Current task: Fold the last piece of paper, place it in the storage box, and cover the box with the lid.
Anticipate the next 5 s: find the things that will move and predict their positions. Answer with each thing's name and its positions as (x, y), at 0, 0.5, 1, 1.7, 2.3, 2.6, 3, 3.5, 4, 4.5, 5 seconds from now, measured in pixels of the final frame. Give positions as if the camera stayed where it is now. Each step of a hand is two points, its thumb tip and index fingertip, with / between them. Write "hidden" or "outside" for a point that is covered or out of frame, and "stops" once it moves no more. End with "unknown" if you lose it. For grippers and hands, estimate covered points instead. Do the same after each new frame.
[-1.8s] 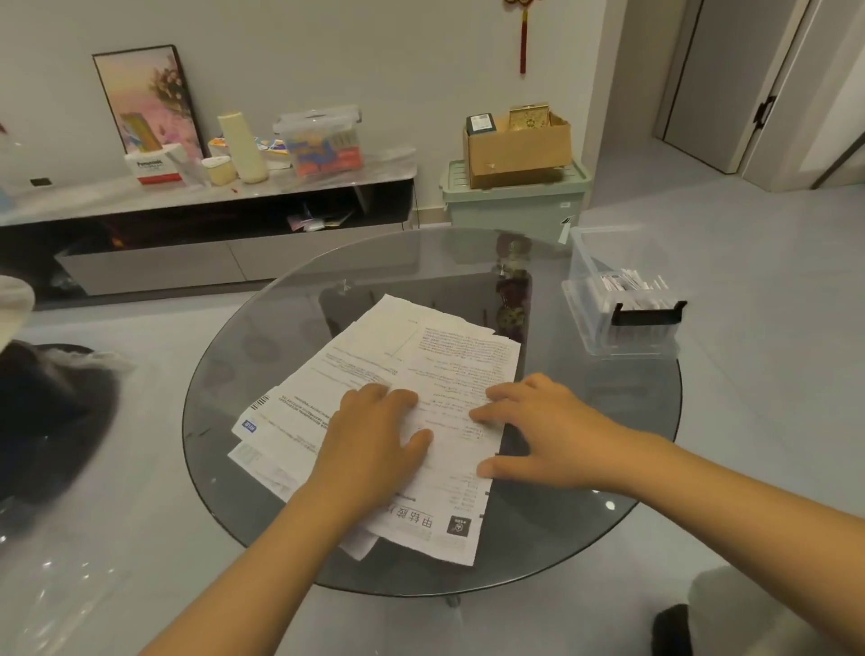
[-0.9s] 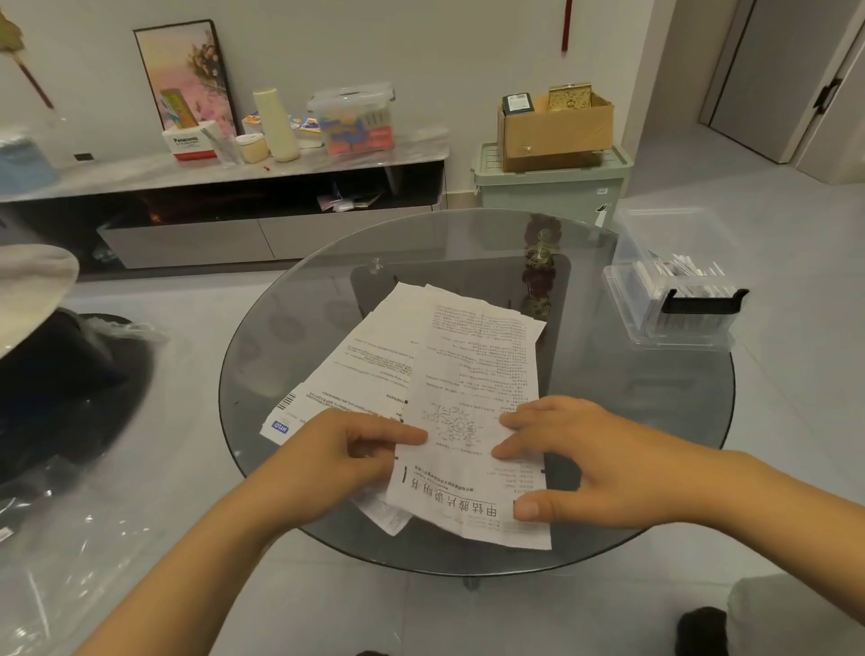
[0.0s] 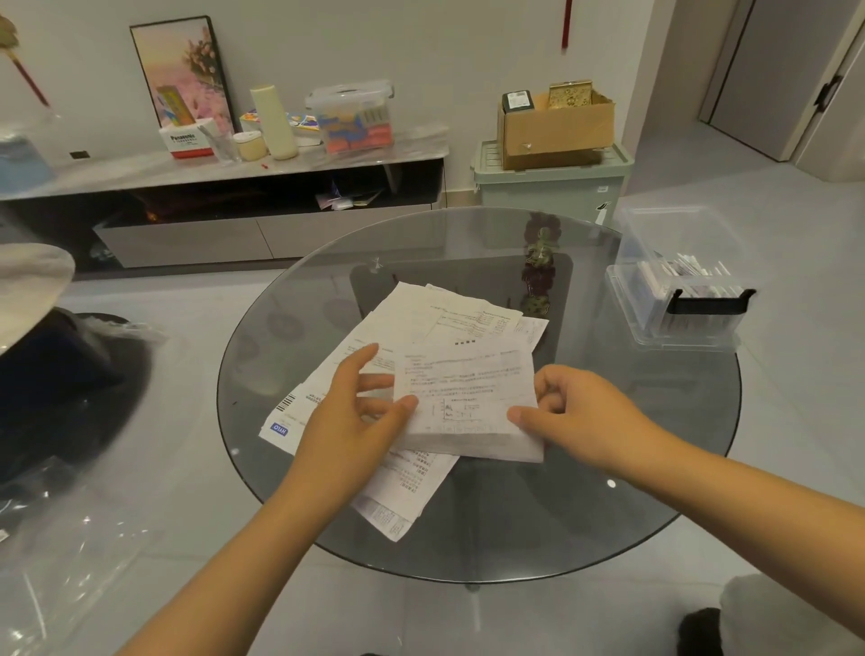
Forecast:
white leaflet with black logo: (468, 403) (475, 408) (474, 393) (488, 406) (495, 405) (523, 419) (526, 428) (520, 426) (511, 423) (522, 427) (509, 428)
left hand: (412, 390)/(385, 338) (445, 460)/(449, 433) (457, 425)/(439, 450) (476, 432)/(440, 352) (441, 417)/(455, 355) (517, 484)/(514, 418) (509, 472)/(524, 452) (498, 427)/(520, 402) (505, 447)/(502, 408) (510, 417)/(512, 428) (504, 423)/(507, 407)
right hand: (506, 409)/(524, 408) (505, 409)/(506, 346) (489, 456)/(483, 419) (496, 426)/(511, 354) (538, 382)/(555, 410) (553, 427)/(555, 464) (550, 458)/(570, 460) (529, 436)/(521, 415) (512, 424)/(498, 378) (524, 413)/(524, 414) (519, 441)/(518, 430)

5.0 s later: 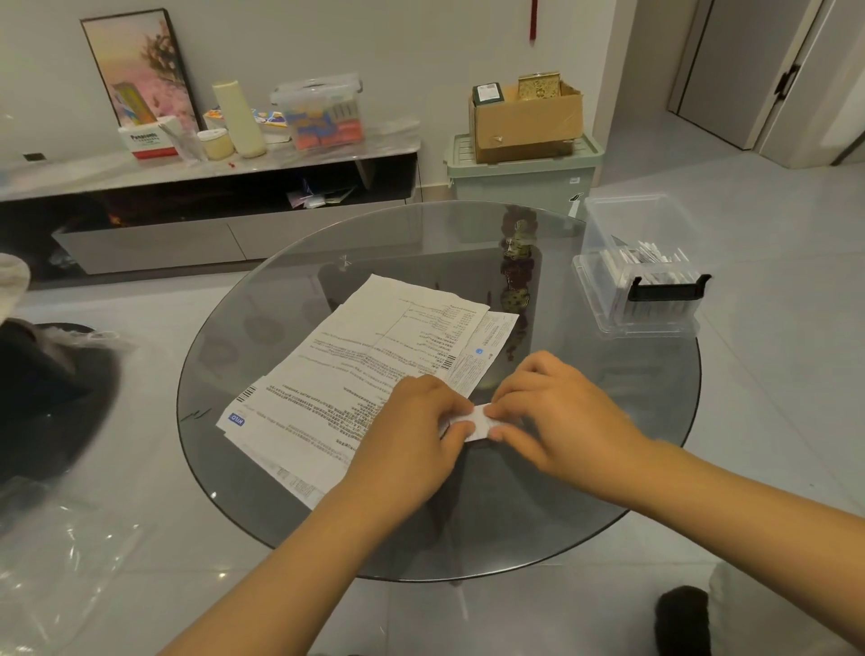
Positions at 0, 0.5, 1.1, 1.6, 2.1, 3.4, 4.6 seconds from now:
white leaflet with black logo: (477, 422) (501, 388) (604, 282) (711, 207) (707, 232) (682, 269) hidden
clear plastic storage box with black latch: (642, 264) (642, 264) (642, 264) (653, 252) (647, 254) (644, 252) (590, 230)
left hand: (472, 418)/(475, 401) (509, 386)/(495, 398) (581, 265)/(595, 260) (692, 245)/(677, 242) (721, 284)/(692, 271) (705, 270)/(671, 277) (628, 258)/(627, 231)
right hand: (486, 434)/(486, 423) (516, 368)/(515, 376) (608, 270)/(600, 280) (733, 202)/(721, 192) (724, 226)/(721, 201) (707, 250)/(687, 257) (657, 240)/(646, 209)

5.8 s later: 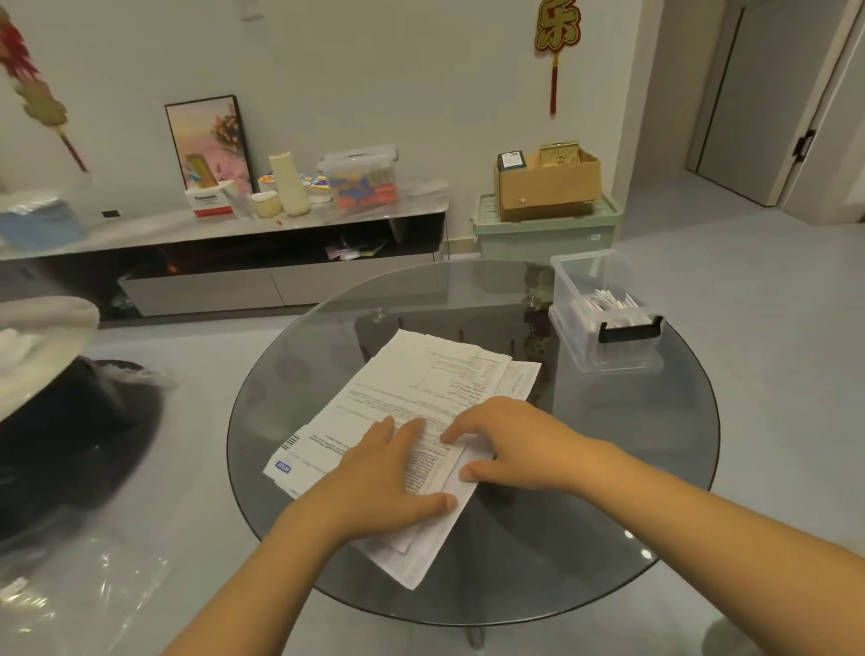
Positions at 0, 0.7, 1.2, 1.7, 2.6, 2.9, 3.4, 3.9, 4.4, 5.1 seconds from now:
white leaflet with blue logo and red mark: (392, 413) (430, 400) (449, 377) (464, 367) (462, 421) (466, 415) (467, 420) (470, 430) (475, 430) (480, 435)
left hand: (458, 493)/(426, 410) (428, 391)/(426, 369) (450, 395)/(456, 369) (424, 370)/(405, 320) (417, 425)/(399, 383) (470, 441)/(455, 395) (466, 450)/(458, 400) (501, 476)/(499, 428) (523, 489)/(518, 453) (439, 426)/(445, 453)
right hand: (456, 467)/(435, 430) (468, 416)/(479, 429) (512, 391)/(527, 413) (538, 384)/(536, 403) (525, 415)/(533, 359) (485, 445)/(484, 397) (494, 452)/(487, 401) (524, 499)/(493, 441) (516, 468)/(515, 457) (514, 412)/(518, 367)

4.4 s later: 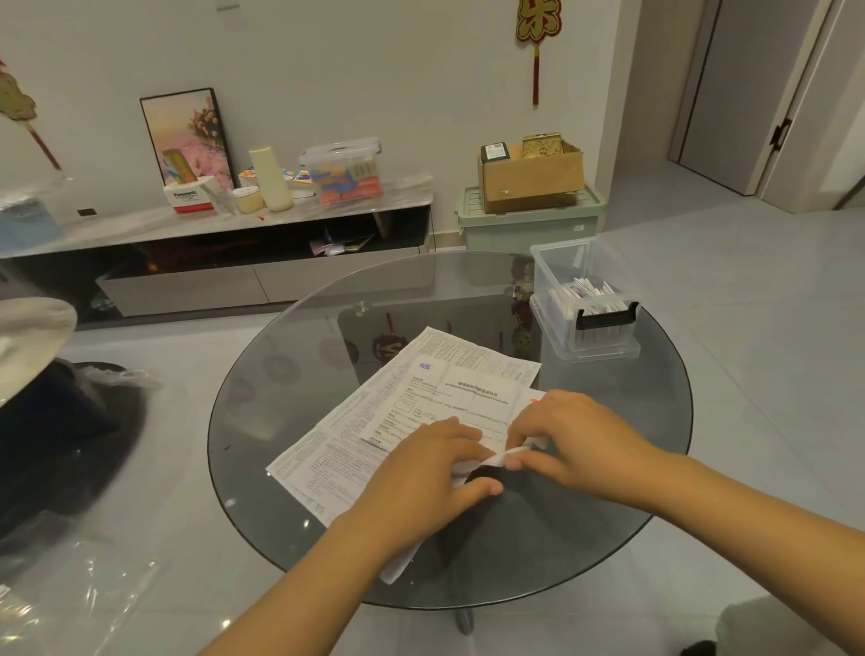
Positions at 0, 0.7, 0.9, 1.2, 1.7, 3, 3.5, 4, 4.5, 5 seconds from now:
white leaflet with blue logo and red mark: (457, 417) (461, 421) (449, 427) (448, 434) (447, 439) (459, 416) (460, 424) (470, 444) (470, 438) (466, 437)
left hand: (504, 473)/(499, 438) (420, 414)/(427, 440) (410, 426)/(394, 399) (425, 447)/(400, 375) (430, 439)/(420, 415) (451, 423)/(431, 380) (440, 442)/(419, 373) (484, 480)/(472, 423) (482, 450)/(472, 453) (466, 436)/(452, 410)
right hand: (497, 452)/(497, 442) (495, 398)/(498, 354) (483, 419)/(492, 358) (479, 435)/(474, 364) (449, 497)/(434, 460) (478, 418)/(476, 371) (480, 428)/(461, 392) (489, 463)/(473, 438) (490, 427)/(489, 438) (476, 431)/(463, 407)

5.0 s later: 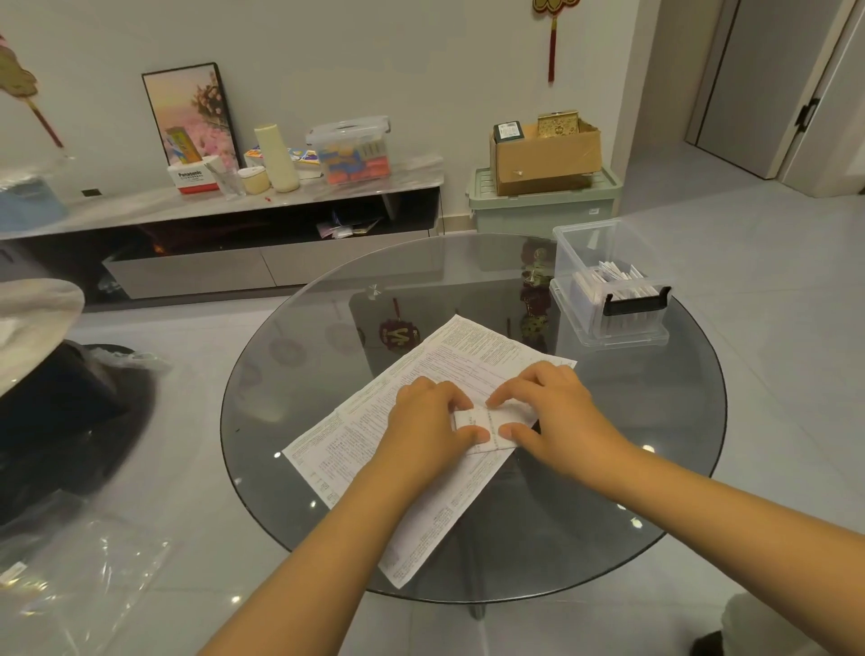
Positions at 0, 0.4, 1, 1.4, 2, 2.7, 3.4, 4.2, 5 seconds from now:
white leaflet with blue logo and red mark: (487, 426) (492, 428) (547, 375) (576, 301) (672, 238) (640, 265) hidden hidden hidden
pale pink leaflet: (446, 372) (446, 372) (446, 372) (446, 372) (446, 372) (446, 372) (446, 372) (497, 389) (448, 418)
large white leaflet with dense print: (351, 440) (351, 440) (351, 440) (351, 440) (351, 440) (351, 440) (351, 440) (445, 422) (435, 429)
clear plastic storage box with black latch: (610, 281) (610, 281) (610, 281) (610, 281) (609, 266) (606, 262) (612, 263) (614, 280) (614, 280)
left hand: (487, 425)/(472, 398) (483, 408)/(472, 393) (527, 355)/(536, 356) (557, 283)/(562, 268) (662, 280)/(659, 270) (664, 288)/(643, 293) (652, 299)/(661, 258) (481, 397)/(474, 354) (459, 507)/(462, 420)
right hand: (497, 420)/(483, 395) (492, 454)/(483, 425) (561, 352)/(552, 360) (591, 285)/(580, 295) (689, 232)/(682, 230) (665, 252)/(658, 261) (684, 245)/(665, 238) (549, 361)/(531, 356) (494, 397)/(493, 355)

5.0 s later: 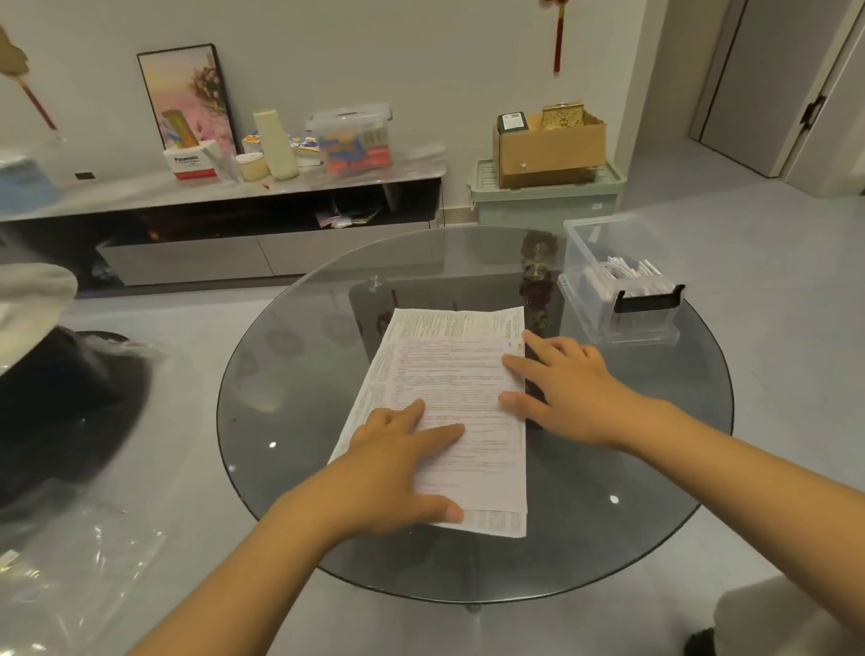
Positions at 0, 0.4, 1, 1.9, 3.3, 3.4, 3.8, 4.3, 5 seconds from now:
pale pink leaflet: (457, 417) (457, 414) (455, 403) (448, 416) (451, 422) (449, 422) (444, 425) (478, 403) (490, 413)
large white leaflet with dense print: (439, 426) (451, 476) stops
left hand: (461, 505)/(464, 416) (463, 519)/(464, 419) (448, 446)/(452, 444) (417, 441)/(378, 336) (433, 428)/(426, 381) (432, 429)/(421, 384) (429, 423)/(419, 387) (459, 382)/(460, 363) (491, 429)/(478, 382)
right hand: (497, 393)/(497, 350) (491, 516)/(455, 434) (472, 481)/(471, 446) (491, 423)/(493, 349) (497, 420)/(475, 388) (487, 435)/(474, 426) (459, 443)/(436, 420) (496, 358)/(486, 367) (498, 417)/(498, 365)

